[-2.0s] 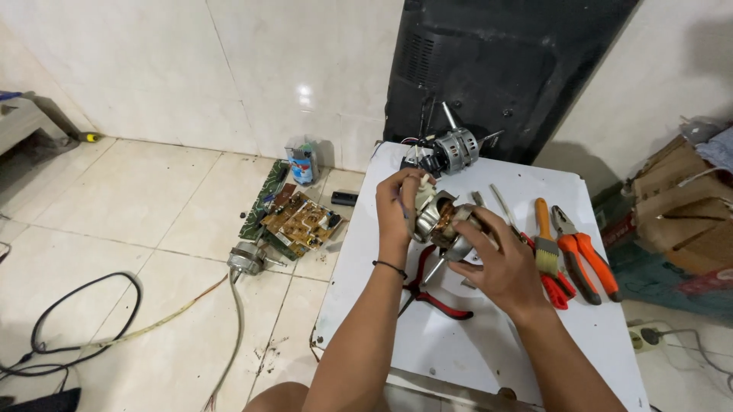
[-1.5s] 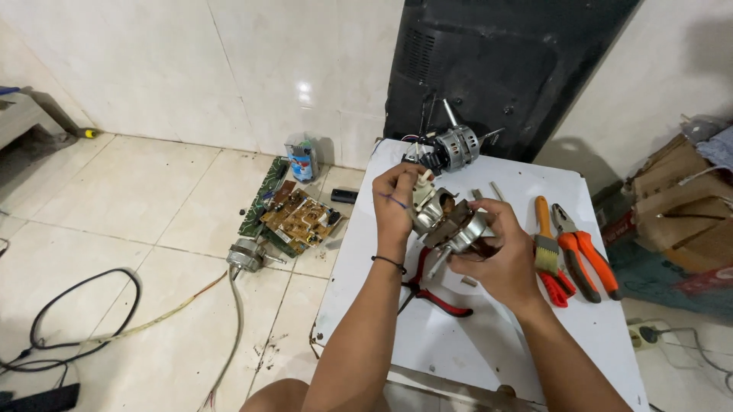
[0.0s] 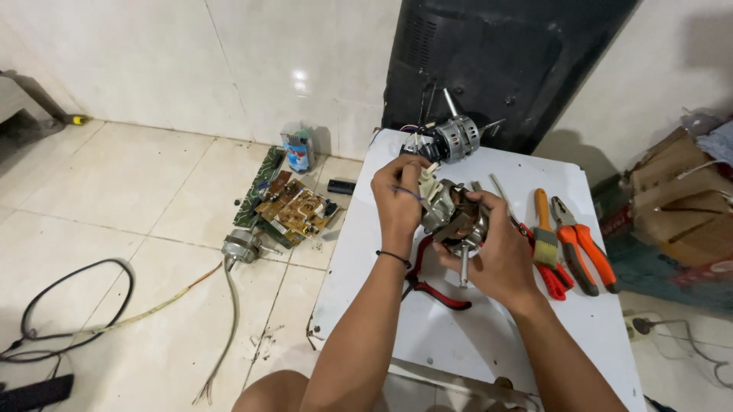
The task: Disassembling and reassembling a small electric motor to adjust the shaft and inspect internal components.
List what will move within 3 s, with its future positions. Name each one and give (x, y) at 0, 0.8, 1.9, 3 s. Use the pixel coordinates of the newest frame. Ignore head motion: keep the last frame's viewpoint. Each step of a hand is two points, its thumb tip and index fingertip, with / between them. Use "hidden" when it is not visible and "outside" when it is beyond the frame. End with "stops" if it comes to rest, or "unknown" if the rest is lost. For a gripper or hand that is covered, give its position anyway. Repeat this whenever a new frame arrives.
fan motor with white plastic gearbox: (451, 212) (453, 213) (459, 214) (484, 172)
left hand: (412, 168)/(432, 170) (418, 170)/(440, 172) (429, 170)/(452, 171) (504, 144)/(489, 123)
right hand: (439, 250)/(475, 195) (449, 247)/(485, 196) (447, 253)/(486, 188) (519, 211)/(475, 200)

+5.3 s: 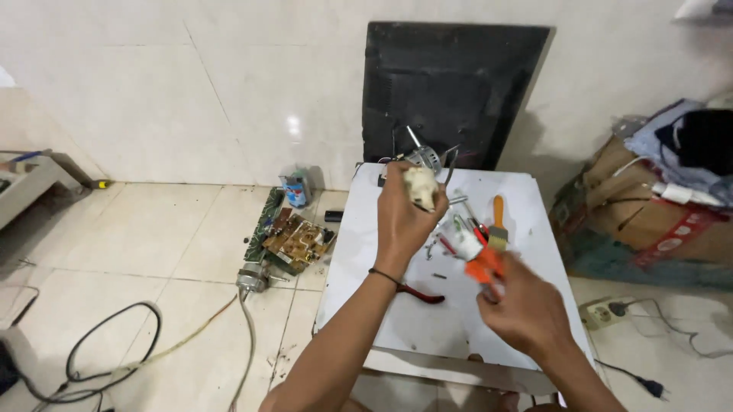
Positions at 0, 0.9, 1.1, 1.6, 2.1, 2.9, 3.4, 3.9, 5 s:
fan motor with white plastic gearbox: (423, 195) (411, 200) (425, 219) (431, 226) (423, 206) (426, 219) (422, 222) (438, 226) (429, 240)
orange-handled combination pliers: (481, 262) (531, 244) (515, 232) (475, 255) (503, 260) (499, 265) (515, 290) (498, 314) (530, 288)
left hand: (434, 197)/(409, 175) (422, 190)/(401, 169) (433, 205)/(423, 176) (444, 213)/(432, 197) (435, 201)/(430, 181) (437, 215)/(437, 193) (432, 212)/(434, 197) (451, 218)/(449, 204) (437, 238)/(436, 215)
right hand: (490, 303)/(506, 266) (503, 271)/(500, 251) (506, 237)/(486, 234) (449, 288)/(450, 268) (523, 292)/(520, 270) (520, 300)/(525, 276) (517, 324)/(519, 284) (507, 341)/(517, 306) (539, 312)/(536, 279)

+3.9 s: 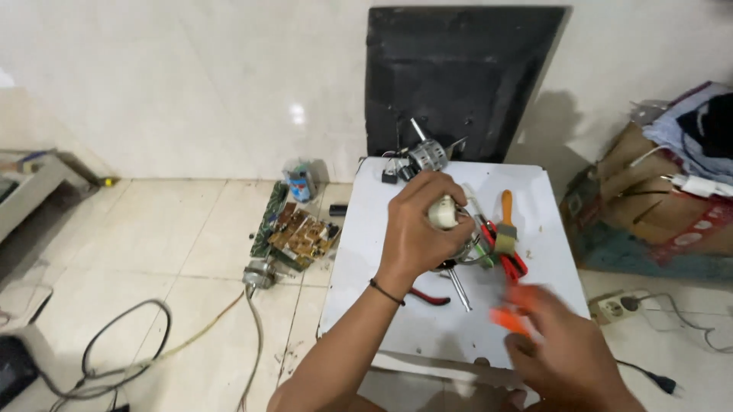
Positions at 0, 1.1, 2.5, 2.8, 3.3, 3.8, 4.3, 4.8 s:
fan motor with white plastic gearbox: (449, 227) (438, 246) (436, 213) (439, 208) (406, 244) (406, 288) (433, 318) (429, 320)
orange-handled combination pliers: (513, 314) (546, 291) (510, 301) (547, 307) (558, 272) (550, 275) (560, 285) (560, 285)
left hand: (463, 217)/(461, 203) (447, 243)/(447, 218) (455, 202)/(449, 188) (451, 204)/(443, 191) (371, 221)/(361, 206) (370, 267)/(357, 242) (404, 292)/(396, 274) (397, 290)/(394, 276)
right hand: (522, 341)/(534, 304) (558, 313)/(556, 279) (512, 335)/(526, 294) (518, 337)/(523, 292) (545, 300)/(582, 282) (538, 299)/(570, 275) (442, 388)/(451, 287) (454, 347)/(466, 303)

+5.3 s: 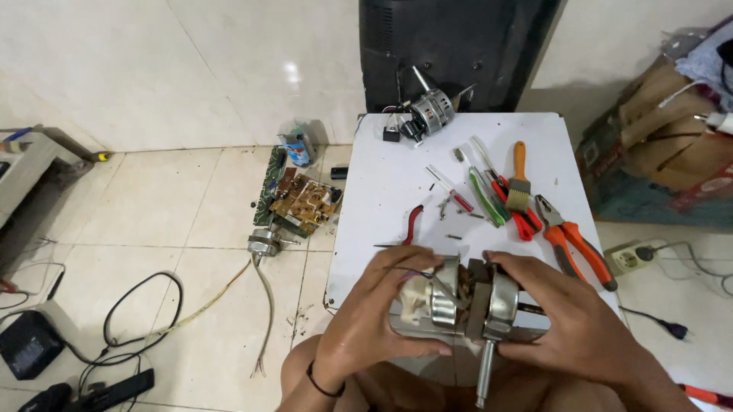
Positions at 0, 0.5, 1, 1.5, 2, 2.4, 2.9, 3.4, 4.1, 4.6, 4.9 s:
fan motor with white plastic gearbox: (460, 296) (445, 323) (443, 334) (450, 336) (465, 314) (458, 309) (463, 311) (460, 312) (467, 312) (466, 317) (467, 318)
left hand: (448, 360)/(440, 262) (442, 369)/(446, 284) (433, 376)/(437, 312) (433, 373)/(433, 295) (429, 328)/(461, 308) (440, 337)/(449, 271) (446, 341)/(451, 271) (452, 332)/(455, 275) (452, 335)/(452, 288) (451, 337)/(452, 295) (455, 338)/(452, 299)
right hand: (499, 352)/(495, 255) (506, 373)/(463, 278) (498, 386)/(466, 290) (507, 375)/(471, 300) (503, 345)/(470, 304) (510, 356)/(477, 281) (511, 350)/(480, 289) (497, 347)/(471, 290) (502, 337)/(481, 288) (499, 371)/(480, 293) (485, 366)/(479, 298)

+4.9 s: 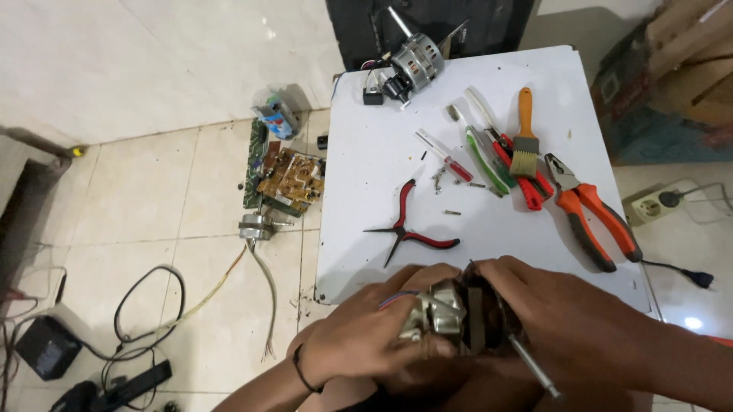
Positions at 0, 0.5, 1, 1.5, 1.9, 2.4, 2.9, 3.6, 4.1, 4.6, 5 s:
fan motor with white plastic gearbox: (462, 318) (476, 343) outside (478, 370) (394, 226) (398, 123) (419, 141) (360, 127) (351, 119) (373, 118) (373, 114)
left hand: (445, 353)/(442, 299) (458, 341)/(456, 307) outside outside/(440, 317) (395, 256)/(363, 180) (406, 125)/(387, 89) (441, 161)/(393, 99) (396, 122)/(345, 98) (378, 121)/(337, 96) (395, 125)/(362, 94) (386, 130)/(362, 92)
right hand: (485, 366)/(475, 289) (514, 377)/(488, 293) outside/(557, 361) (506, 403)/(509, 320) (412, 272)/(422, 209) (441, 171)/(428, 116) (448, 159)/(447, 115) (467, 125)/(463, 92) (430, 161)/(424, 151) (526, 129)/(518, 123) (455, 164)/(454, 152)

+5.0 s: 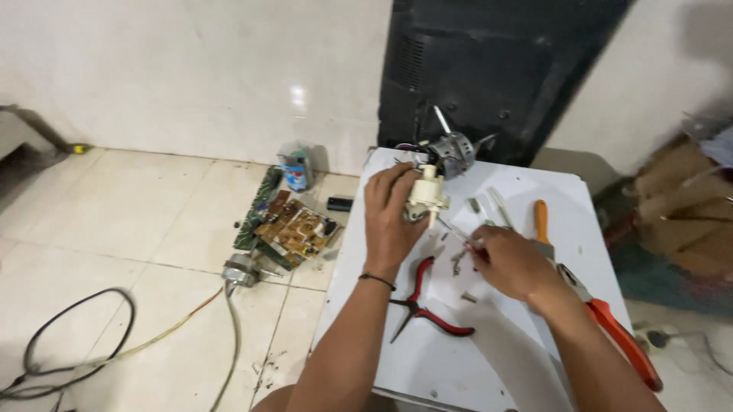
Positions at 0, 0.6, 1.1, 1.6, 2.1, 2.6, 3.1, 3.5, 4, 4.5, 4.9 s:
fan motor with white plastic gearbox: (423, 195) (428, 195) (434, 202) (438, 205) (440, 205) (454, 215) (454, 218) (450, 211) stops
small red-handled screwdriver: (467, 241) (458, 237) (457, 240) (459, 244) (461, 244) (476, 259) (468, 253) (480, 244) (474, 240) stops
left hand: (428, 211)/(420, 174) (427, 219)/(428, 173) (424, 210)/(439, 181) (430, 212)/(443, 185) (433, 209)/(446, 186) (452, 214)/(465, 200) (455, 218)/(466, 204) (445, 212)/(457, 193) (442, 211)/(454, 188) (445, 211)/(454, 188) (441, 216)/(451, 186)
right hand: (479, 257)/(478, 246) (474, 252)/(465, 240) (470, 251)/(463, 247) (473, 255)/(465, 267) (473, 255)/(465, 271) (485, 254)/(490, 276) (497, 273)/(493, 255) (503, 266)/(498, 248) (505, 260)/(492, 238) (509, 252)/(491, 221) (490, 260)/(491, 241)

